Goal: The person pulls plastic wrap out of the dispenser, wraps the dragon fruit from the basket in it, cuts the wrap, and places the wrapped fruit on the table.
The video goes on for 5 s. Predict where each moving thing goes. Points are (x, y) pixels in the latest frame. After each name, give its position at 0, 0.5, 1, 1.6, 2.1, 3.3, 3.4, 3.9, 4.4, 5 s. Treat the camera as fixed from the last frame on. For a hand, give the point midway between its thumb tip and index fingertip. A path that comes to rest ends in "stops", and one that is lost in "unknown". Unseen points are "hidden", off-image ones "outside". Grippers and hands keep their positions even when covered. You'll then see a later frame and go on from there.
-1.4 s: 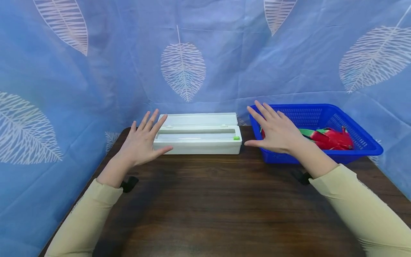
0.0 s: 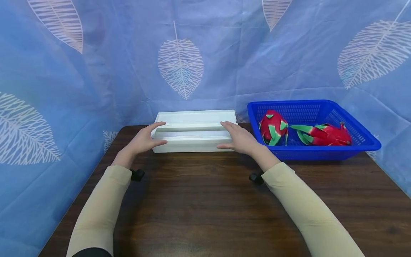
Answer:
clear plastic wrap sheet: hidden hidden (195, 135) (195, 133) (195, 133) (194, 131) (194, 131) (194, 130) (194, 128) (193, 125)
left hand: (171, 132) (169, 134) (169, 132) (169, 132) (170, 134) (169, 130) (169, 130) (168, 127) (166, 123) (164, 117)
right hand: (224, 135) (225, 134) (226, 131) (228, 129) (228, 127) (228, 127) (228, 126) (227, 122) (228, 116) (229, 111)

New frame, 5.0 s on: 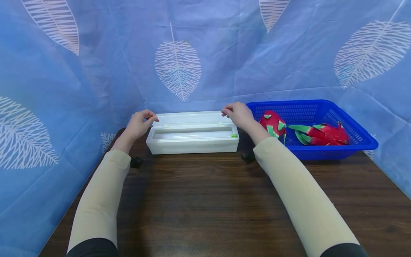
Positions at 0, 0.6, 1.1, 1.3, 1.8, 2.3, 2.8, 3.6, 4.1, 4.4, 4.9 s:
clear plastic wrap sheet: (191, 126) (191, 123) (191, 119) (191, 117) (190, 115) (189, 113) (189, 110) (188, 105) (187, 101) (186, 100) (186, 97)
left hand: (162, 119) (159, 109) (158, 104) (158, 104) (156, 100) (152, 95) (149, 89) (144, 76) (141, 70) (138, 65) (135, 59)
right hand: (227, 112) (229, 104) (229, 98) (229, 96) (229, 92) (229, 86) (230, 80) (231, 67) (232, 60) (234, 56) (236, 48)

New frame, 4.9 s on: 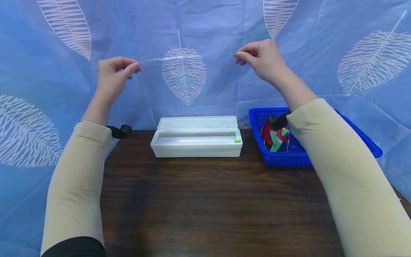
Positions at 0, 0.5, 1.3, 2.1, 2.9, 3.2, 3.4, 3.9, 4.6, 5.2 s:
clear plastic wrap sheet: (192, 101) (193, 101) (192, 104) (192, 119) (192, 138) (192, 151) (193, 159) (195, 172) (196, 181) (196, 187)
left hand: (144, 64) (143, 63) (138, 71) (130, 97) (138, 127) (141, 146) (141, 158) (144, 181) (151, 205) (153, 217)
right hand: (241, 55) (244, 53) (248, 61) (252, 90) (252, 127) (250, 146) (248, 157) (244, 181) (243, 204) (243, 216)

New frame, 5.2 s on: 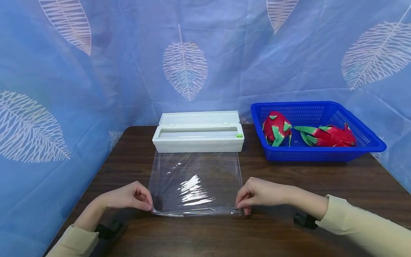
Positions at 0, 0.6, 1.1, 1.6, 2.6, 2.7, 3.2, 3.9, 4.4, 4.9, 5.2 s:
left hand: (155, 208) (148, 205) (153, 210) (153, 214) (164, 184) (164, 181) (165, 183) stops
right hand: (242, 209) (239, 206) (238, 217) (240, 227) (243, 203) (243, 197) (253, 182) (270, 148) (287, 118) (287, 110) (281, 113)

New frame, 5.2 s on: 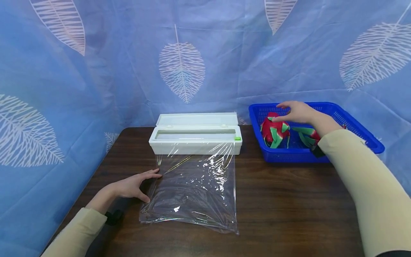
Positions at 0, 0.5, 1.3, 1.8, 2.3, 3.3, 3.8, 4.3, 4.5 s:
red dragon fruit with green scales: (275, 130) (274, 129) (274, 130) (276, 129) (275, 127) (284, 114) (284, 107) (264, 107) (247, 113)
right hand: (279, 114) (278, 121) (277, 122) (281, 124) (277, 123) (284, 107) (283, 98) (263, 102) (247, 109)

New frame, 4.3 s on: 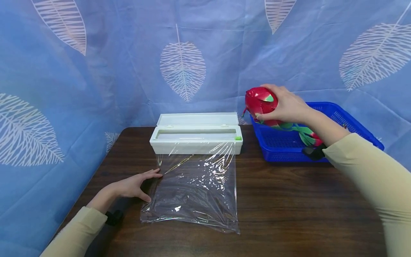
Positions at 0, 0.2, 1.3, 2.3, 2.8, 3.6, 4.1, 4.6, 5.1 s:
red dragon fruit with green scales: (264, 106) (247, 112) (191, 155) (188, 172) (190, 172) (193, 171) stops
right hand: (263, 101) (247, 108) (190, 153) (186, 170) (188, 170) (204, 162) (223, 188) (239, 224) (240, 222)

